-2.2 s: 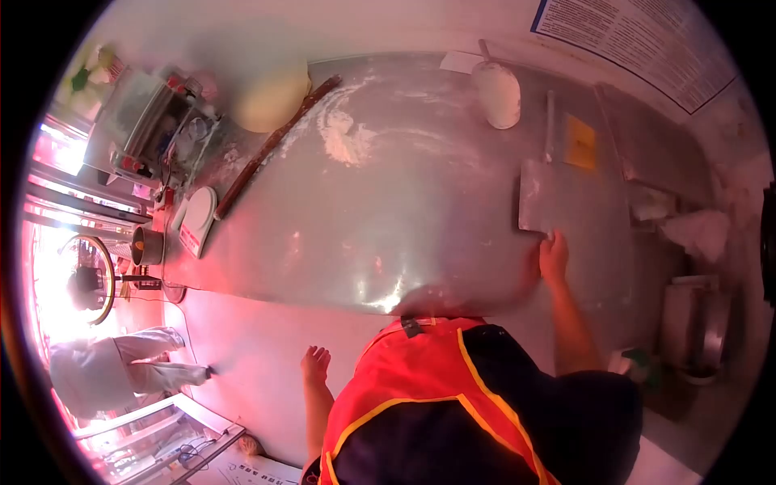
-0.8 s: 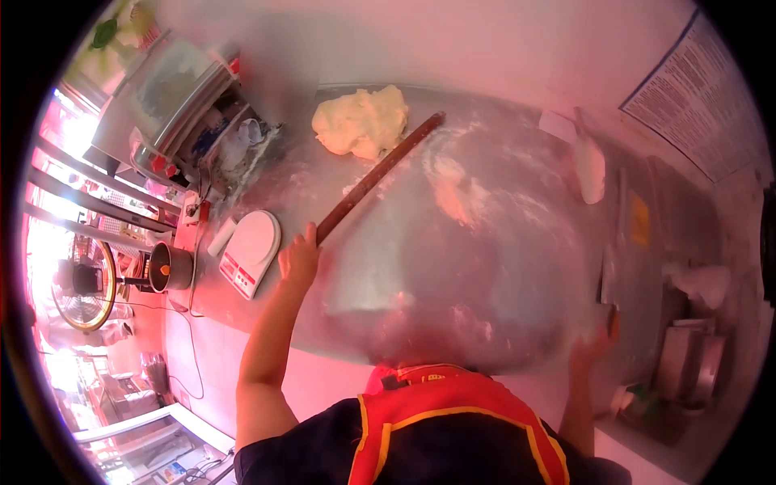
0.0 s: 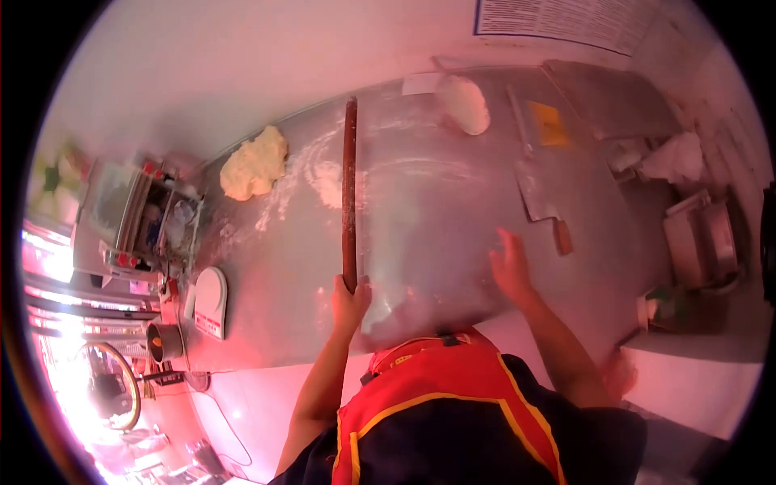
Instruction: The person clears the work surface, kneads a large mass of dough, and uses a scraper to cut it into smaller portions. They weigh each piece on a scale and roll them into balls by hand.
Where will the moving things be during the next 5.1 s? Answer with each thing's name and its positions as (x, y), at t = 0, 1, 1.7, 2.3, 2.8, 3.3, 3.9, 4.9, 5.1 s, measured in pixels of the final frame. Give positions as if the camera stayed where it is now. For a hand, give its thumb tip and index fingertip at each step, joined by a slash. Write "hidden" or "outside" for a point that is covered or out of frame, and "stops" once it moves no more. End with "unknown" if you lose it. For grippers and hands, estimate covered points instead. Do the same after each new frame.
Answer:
cleaver with wooden handle: (538, 200) (538, 200) hidden hidden (308, 231) (298, 211) (285, 184) (385, 276) (382, 274)
long wooden rolling pin: (349, 194) (515, 193) (513, 179) stops
white digital kitchen scale: (210, 302) (210, 302) (210, 302) (220, 302) (229, 301) (231, 301) (228, 293) stops
left hand: (365, 281)/(351, 281) (428, 278)/(426, 272) (313, 292)/(308, 292) (209, 325)/(200, 317) (234, 332)/(221, 329) (236, 333)/(224, 332) (205, 306)/(194, 303) (264, 163)/(256, 150) (239, 149)/(235, 143)
right hand: (493, 253)/(499, 230) (528, 226)/(538, 218) (566, 231)/(566, 231) (430, 275)/(433, 276) (332, 270)/(335, 265) (268, 165)/(263, 151) (296, 226)/(293, 204) (397, 300)/(410, 299) (396, 282)/(407, 275)

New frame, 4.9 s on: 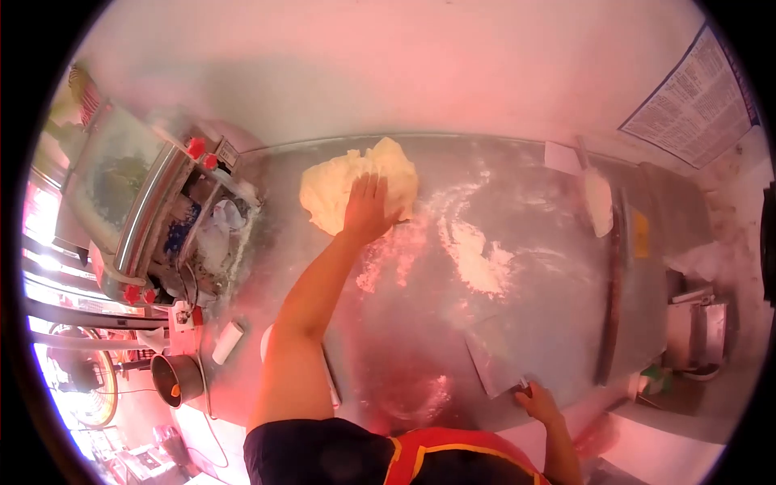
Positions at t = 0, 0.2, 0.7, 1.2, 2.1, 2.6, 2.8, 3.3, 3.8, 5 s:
cleaver with wooden handle: (496, 361) (498, 362) (508, 361) (508, 361) (508, 361) (508, 361) (501, 348) (440, 362) (417, 372) (417, 372)
large mass of dough: (358, 188) (362, 189) (364, 193) (354, 203) (360, 202) (360, 202) (360, 202) (360, 202) (360, 202) (335, 214)
yellow dough scraper: (640, 234) (640, 234) (640, 234) (640, 234) (640, 234) (640, 234) (640, 230) (641, 207) (444, 155) (313, 177)
left hand: (396, 202)/(388, 180) (361, 168)/(353, 154) (348, 161)/(328, 154) (339, 188)/(331, 178) (442, 304)/(440, 277) (524, 395)/(526, 370) (540, 397)/(538, 380) (437, 422)/(448, 410) (332, 246)/(301, 237) (320, 242)/(294, 245)
right hand: (519, 394)/(526, 393) (527, 381)/(534, 373) (383, 150)/(402, 141) (366, 181)/(364, 171) (633, 296)/(642, 296) (629, 244)/(639, 242) (632, 240)/(641, 235) (638, 215)/(636, 203) (448, 162)/(455, 136) (336, 199)/(311, 182)

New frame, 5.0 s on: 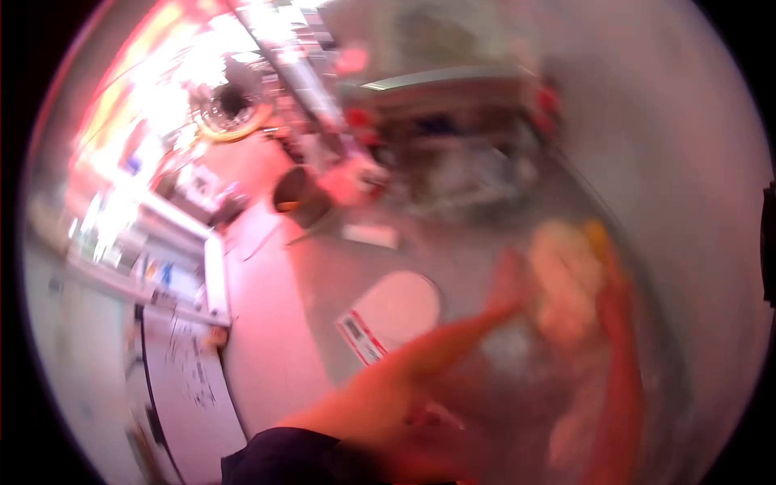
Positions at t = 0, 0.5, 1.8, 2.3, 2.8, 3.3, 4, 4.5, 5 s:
large mass of dough: (565, 279) (571, 285) (554, 302) (514, 316) (478, 334) outside outside outside outside
yellow dough scraper: (599, 245) (659, 309) (606, 283) (560, 291) (500, 354) outside hidden outside (407, 451)
left hand: (526, 275)/(508, 251) (600, 319)/(599, 303) (539, 360)/(556, 342) (471, 320)/(469, 309) (457, 308)/(482, 309) outside/(601, 476) outside outside/(575, 465) (362, 316)/(355, 298)
right hand: (585, 276)/(590, 244) (656, 330)/(675, 309) (609, 311)/(620, 279) (546, 337)/(564, 302) (477, 380)/(495, 358) outside outside outside (438, 460)/(450, 442)

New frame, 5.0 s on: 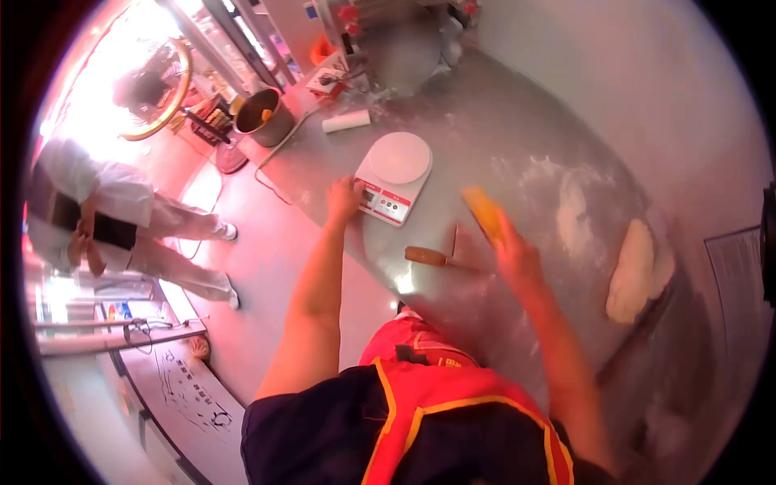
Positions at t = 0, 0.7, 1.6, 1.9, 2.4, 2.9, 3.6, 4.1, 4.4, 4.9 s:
cleaver with wooden handle: (470, 253) (486, 241) (437, 96) (423, 102) stops
yellow dough scraper: (484, 213) (567, 315) (568, 298) (530, 222) (460, 102) (513, 95) (637, 219) (634, 276) (609, 327) (554, 317)
left hand: (361, 184)/(347, 175) (442, 266)/(444, 252) (414, 118)/(409, 114) (494, 195)/(514, 162) (462, 101)/(456, 101) (515, 94)/(510, 91) (633, 217)/(635, 206) (619, 282)/(627, 271) (581, 325)/(596, 317) (416, 253)/(391, 223)
right hand: (500, 240)/(503, 207) (569, 328)/(594, 311) (567, 316)/(582, 304) (550, 246)/(552, 240) (553, 252)/(568, 227) (563, 268)/(581, 253) (582, 322)/(603, 311) (597, 363)/(610, 353) (605, 340)/(612, 328) (566, 333)/(570, 326)

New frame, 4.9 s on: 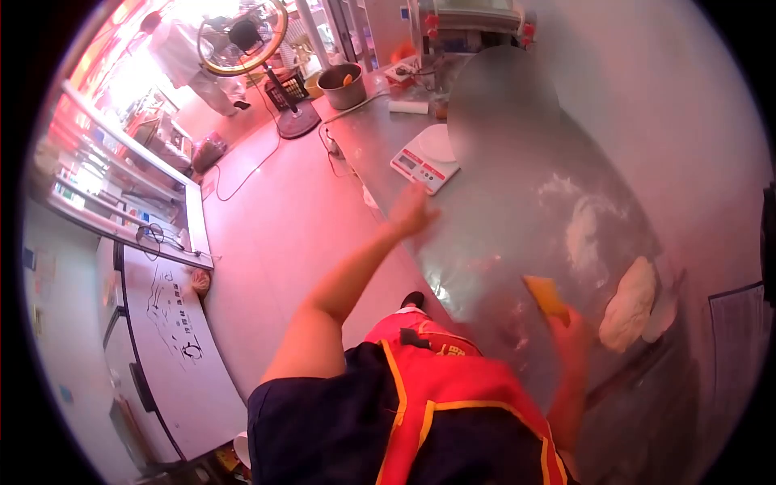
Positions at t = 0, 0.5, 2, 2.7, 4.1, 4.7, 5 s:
yellow dough scraper: (547, 298) (526, 293) (574, 352) (569, 350) (619, 363) (659, 309) (638, 287)
left hand: (437, 212)/(424, 182) (420, 156)/(417, 150) (519, 266)/(521, 234) (588, 233)/(601, 221) (624, 340)/(612, 302) (617, 314)/(614, 273) (612, 311)/(612, 277)
right hand: (555, 315)/(560, 312) (529, 310)/(539, 314) (572, 370)/(579, 370) (570, 371)/(575, 369) (621, 367)/(632, 367) (655, 335)/(670, 312) (638, 312)/(650, 283)

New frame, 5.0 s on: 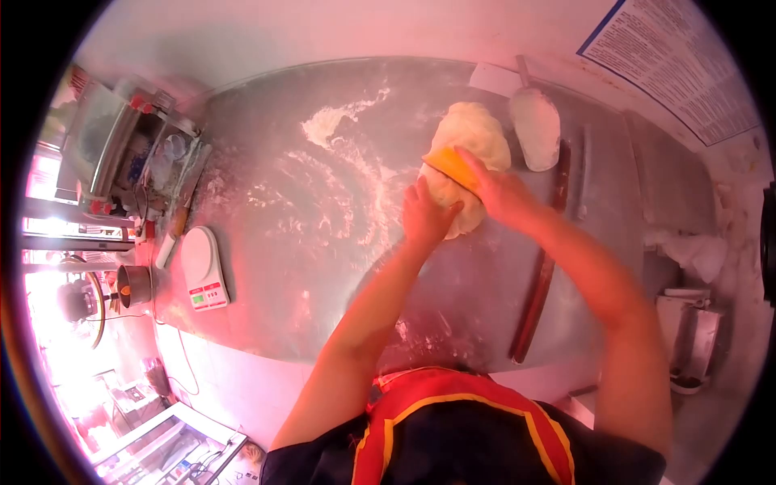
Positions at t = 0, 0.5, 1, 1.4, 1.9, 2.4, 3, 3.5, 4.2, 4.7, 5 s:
yellow dough scraper: (451, 169) (433, 163) (484, 247) (425, 284) (389, 303) (356, 287) (278, 273) (277, 247) (283, 255) (299, 272) (334, 308)
cut portion of dough: hidden (446, 218) (341, 307) (299, 332) (249, 272) (263, 270) (245, 285) (228, 291) (228, 291) (228, 291) (265, 286)
small lump of dough: hidden hidden hidden hidden hidden hidden hidden (308, 247) (195, 255) stops
left hand: (460, 208)/(422, 177) (457, 230)/(435, 200) (339, 278)/(311, 272) (350, 303)/(332, 275) (329, 246)/(316, 212) (344, 250)/(336, 220) (297, 274)/(277, 239) (293, 262)/(282, 246) (197, 271)/(175, 262) (302, 302)/(288, 285) (323, 270)/(307, 256)
right hand: (485, 190)/(461, 148) (460, 177)/(440, 142) (507, 258)/(505, 219) (443, 294)/(443, 258) (398, 318)/(420, 284) (369, 306)/(385, 268) (299, 294)/(281, 251) (291, 261)/(273, 220) (295, 260)/(270, 221) (311, 283)/(293, 236) (347, 315)/(331, 274)

